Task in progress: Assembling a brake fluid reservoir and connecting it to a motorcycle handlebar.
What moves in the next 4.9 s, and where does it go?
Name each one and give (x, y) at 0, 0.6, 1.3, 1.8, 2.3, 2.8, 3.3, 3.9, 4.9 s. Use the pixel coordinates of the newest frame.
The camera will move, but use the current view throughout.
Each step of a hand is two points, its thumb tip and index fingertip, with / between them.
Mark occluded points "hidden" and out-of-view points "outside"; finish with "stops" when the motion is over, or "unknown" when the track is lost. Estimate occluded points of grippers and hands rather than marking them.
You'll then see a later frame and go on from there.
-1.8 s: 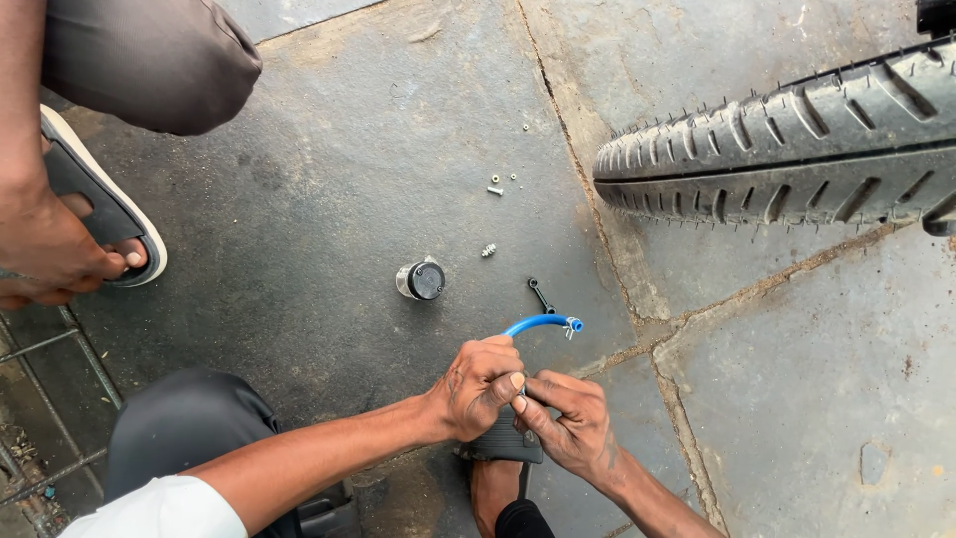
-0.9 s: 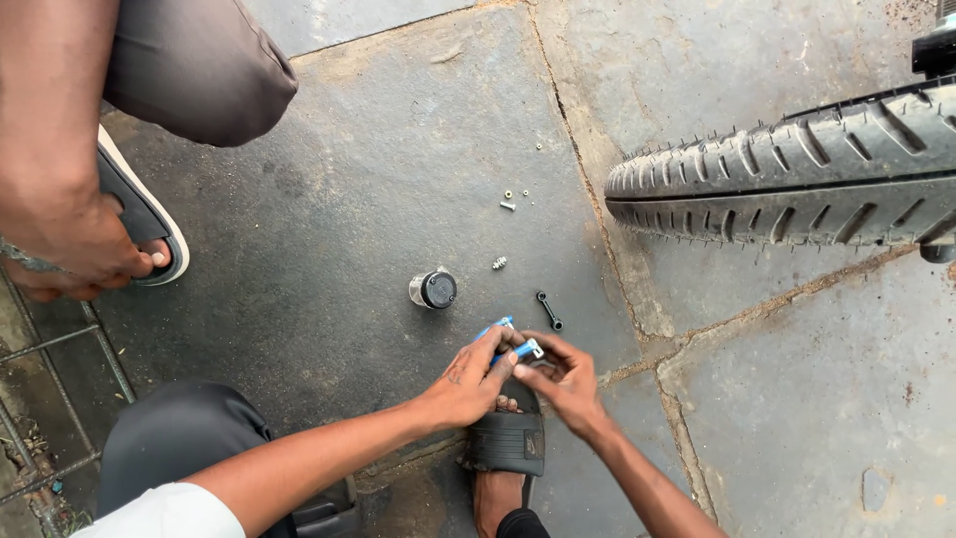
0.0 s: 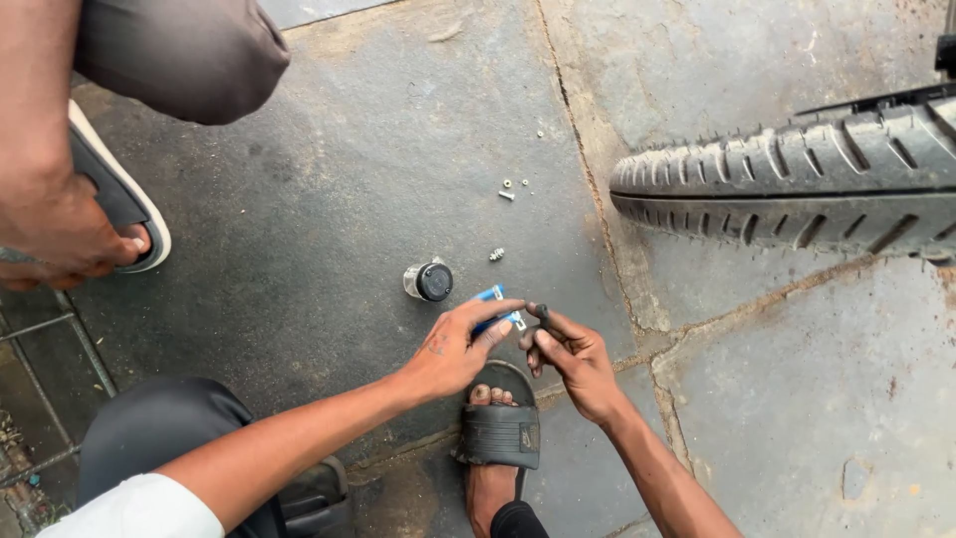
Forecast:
blue hose with metal clips: (482, 314) (491, 299) (515, 303) (522, 318) (520, 310) (519, 295) (495, 300) (504, 308) (541, 299)
clear brake fluid reservoir with black cap: (429, 281) (429, 281) (429, 281) (429, 281) (429, 281) (429, 281) (429, 281) (429, 281) (456, 258)
small black mounting bracket: (547, 323) (566, 342) (550, 356) (532, 375) (535, 373) (560, 377) (541, 353) (554, 344) (548, 334)
left hand: (506, 324)/(520, 301) (521, 340)/(528, 319) (520, 347)/(522, 333) (515, 352)/(513, 348) (517, 356)/(514, 351) (512, 368)/(539, 339) (507, 349)/(532, 320) (426, 300)/(463, 255) (462, 248)/(474, 219)
right hand: (542, 335)/(527, 309) (542, 354)/(545, 338) (537, 365)/(542, 341) (529, 387)/(534, 351) (531, 383)/(532, 354) (544, 379)/(552, 353) (526, 360)/(529, 347) (533, 346)/(542, 337) (532, 342)/(556, 288)

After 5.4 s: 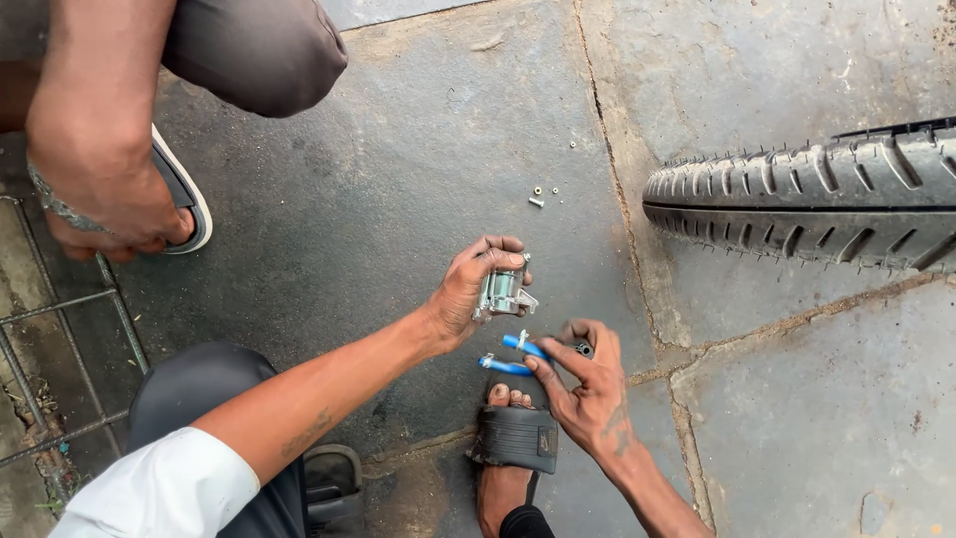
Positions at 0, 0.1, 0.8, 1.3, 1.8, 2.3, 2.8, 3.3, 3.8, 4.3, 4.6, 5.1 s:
blue hose with metal clips: (532, 359) (534, 350) (525, 352) (548, 389) (552, 398) (532, 440) (567, 411) (603, 376) (593, 364) (603, 324) (609, 320) (598, 347)
clear brake fluid reservoir with black cap: (505, 287) (507, 288) (514, 301) (522, 302) (526, 299) (545, 323) (543, 314) (550, 327) (548, 314) (536, 273) (536, 273) (540, 265)
left hand: (517, 257)/(523, 247) (520, 260)/(527, 250) (538, 275)/(533, 275) (553, 287)/(546, 285) (554, 280)/(547, 275) (570, 329)/(561, 303) (563, 294)/(564, 293) (569, 382)/(579, 300) (553, 378)/(580, 291) (537, 313)/(549, 247) (535, 317)/(551, 249) (538, 305)/(550, 238)
right hand: (535, 361)/(543, 337) (532, 357)/(538, 335) (524, 361)/(526, 337) (526, 366)/(533, 350) (523, 364)/(536, 345) (534, 371)/(531, 370) (571, 374)/(563, 365) (614, 368)/(628, 335) (616, 376)/(621, 344) (613, 378)/(609, 359) (618, 373)/(624, 342) (566, 406)/(563, 390)

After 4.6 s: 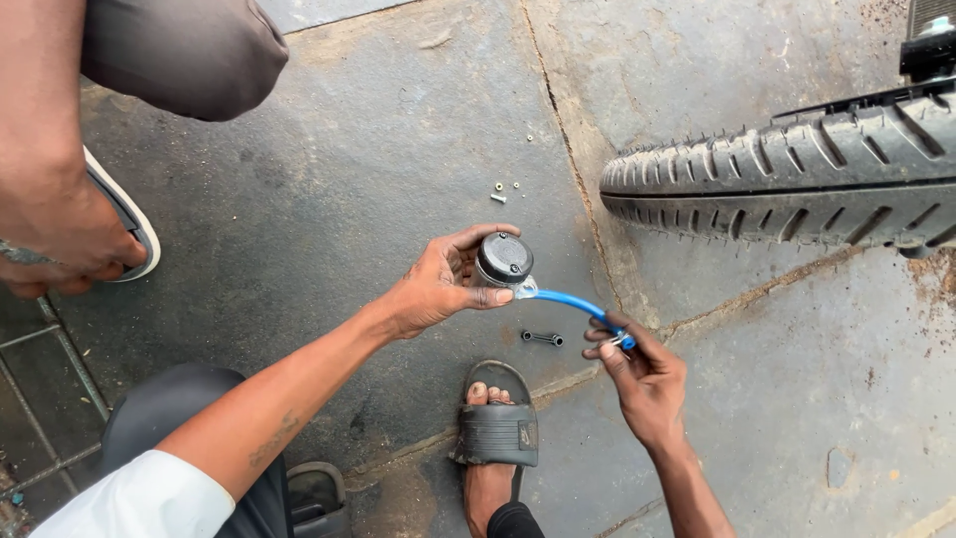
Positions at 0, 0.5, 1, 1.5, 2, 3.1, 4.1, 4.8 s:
blue hose with metal clips: (583, 305) (573, 331) (533, 399) (543, 386) (521, 333) hidden (473, 399) (467, 399)
clear brake fluid reservoir with black cap: (503, 263) (504, 254) (524, 299) (523, 288) (499, 254) (501, 310) (497, 288) (493, 278)
small black mounting bracket: (541, 338) (541, 338) (540, 334) (540, 331) (539, 328) (564, 336) (542, 329) (525, 331)
left hand: (508, 308)/(519, 239) (510, 296)/(517, 228) (525, 344)/(546, 276) (534, 305)/(540, 274) (511, 270)/(508, 236) (508, 358)/(526, 302) (511, 343)/(519, 298) (508, 288)/(501, 285)
right hand: (596, 356)/(598, 324) (548, 394)/(544, 378) (534, 366)/(517, 341) (521, 344)/(506, 342) (551, 317)/(539, 305) (563, 345)/(571, 327) (550, 339)/(533, 333) (539, 340)/(526, 327)

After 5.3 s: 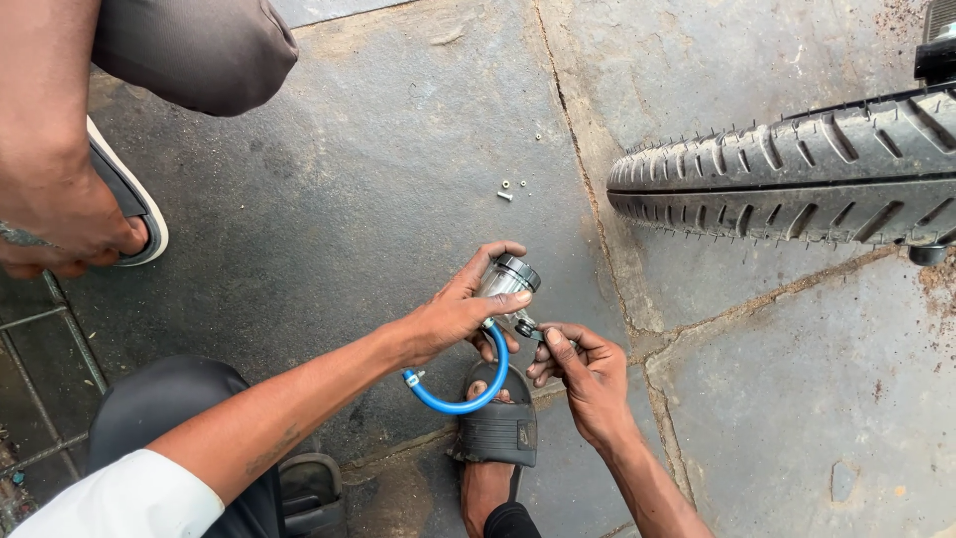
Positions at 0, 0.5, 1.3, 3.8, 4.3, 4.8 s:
blue hose with metal clips: (480, 402) (482, 379) hidden hidden hidden outside
clear brake fluid reservoir with black cap: (508, 285) (507, 305) (508, 339) hidden hidden outside
small black mounting bracket: (535, 333) (553, 348) (558, 351) hidden hidden hidden
left hand: (526, 298)/(515, 244) (515, 361)/(525, 280) (515, 340)/(531, 325) unknown
right hand: (556, 337)/(539, 333) (541, 353)/(541, 335) (537, 360)/(544, 341) unknown

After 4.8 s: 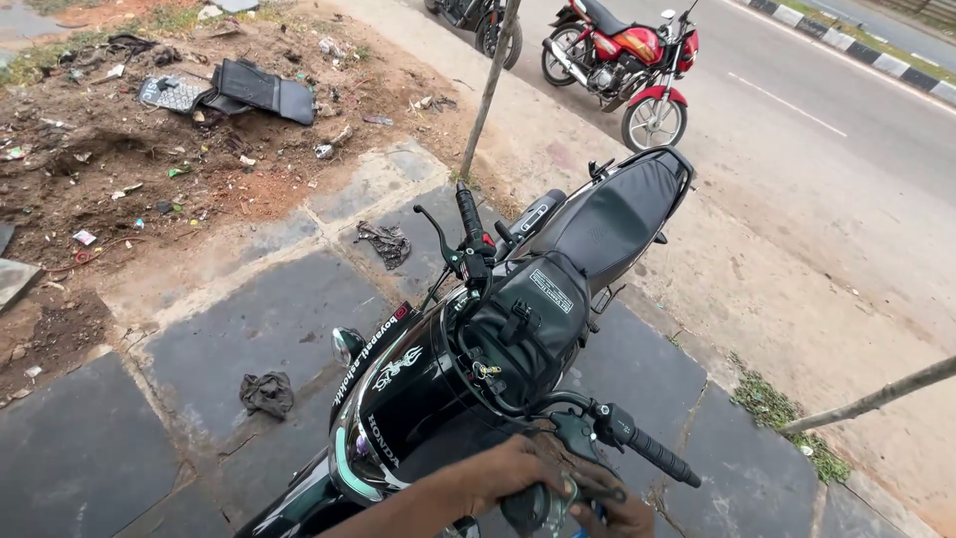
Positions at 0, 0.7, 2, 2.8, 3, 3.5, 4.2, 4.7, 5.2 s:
blue hose with metal clips: (586, 505) (553, 296) (451, 211) (430, 191) (429, 189) (421, 199) (423, 199) (418, 200) (415, 206)
clear brake fluid reservoir with black cap: (533, 507) (533, 265) (464, 170) (444, 152) (445, 149) (430, 159) (423, 159) (432, 160) (436, 164)
small black mounting bracket: hidden (575, 283) (538, 304) (464, 184) (460, 174) (459, 174) (448, 178) (451, 175) (453, 171)
left hand: (562, 490)/(565, 485) (537, 259)/(526, 262) (474, 180)/(466, 157) (451, 159)/(445, 140) (451, 157)/(445, 142) (436, 168)/(425, 151) (430, 166)/(417, 159) (435, 170)/(428, 159) (435, 176)/(424, 166)
right hand: (571, 491)/(574, 466) (558, 289)/(560, 280) (523, 303)/(523, 296) (451, 180)/(459, 179) (452, 171)/(457, 165) (457, 180)/(455, 170) (450, 181)/(445, 174) (447, 178)/(443, 169) (458, 174)/(451, 165)

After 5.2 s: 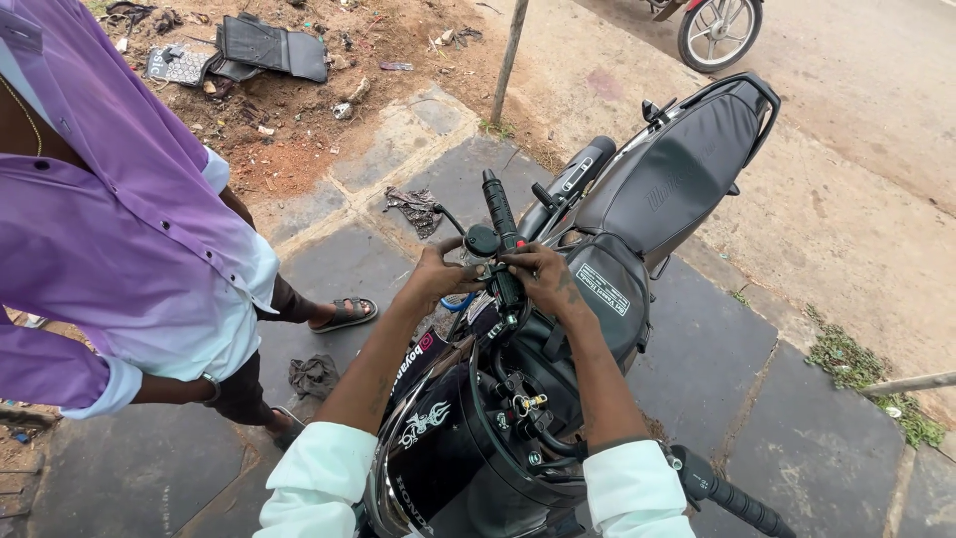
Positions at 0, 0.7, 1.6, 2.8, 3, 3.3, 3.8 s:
clear brake fluid reservoir with black cap: (481, 245) (462, 237) (429, 221) (422, 222) stops
left hand: (480, 269)/(465, 242) (466, 262)/(444, 257) (434, 243)/(420, 244) (419, 243)/(419, 247) (416, 246)/(414, 249) stops
right hand: (511, 269)/(501, 255) (509, 274)/(491, 248) (452, 279)/(457, 224) (442, 277)/(449, 225) (439, 279)/(448, 228) (437, 280)/(444, 229) (439, 285)/(443, 220)

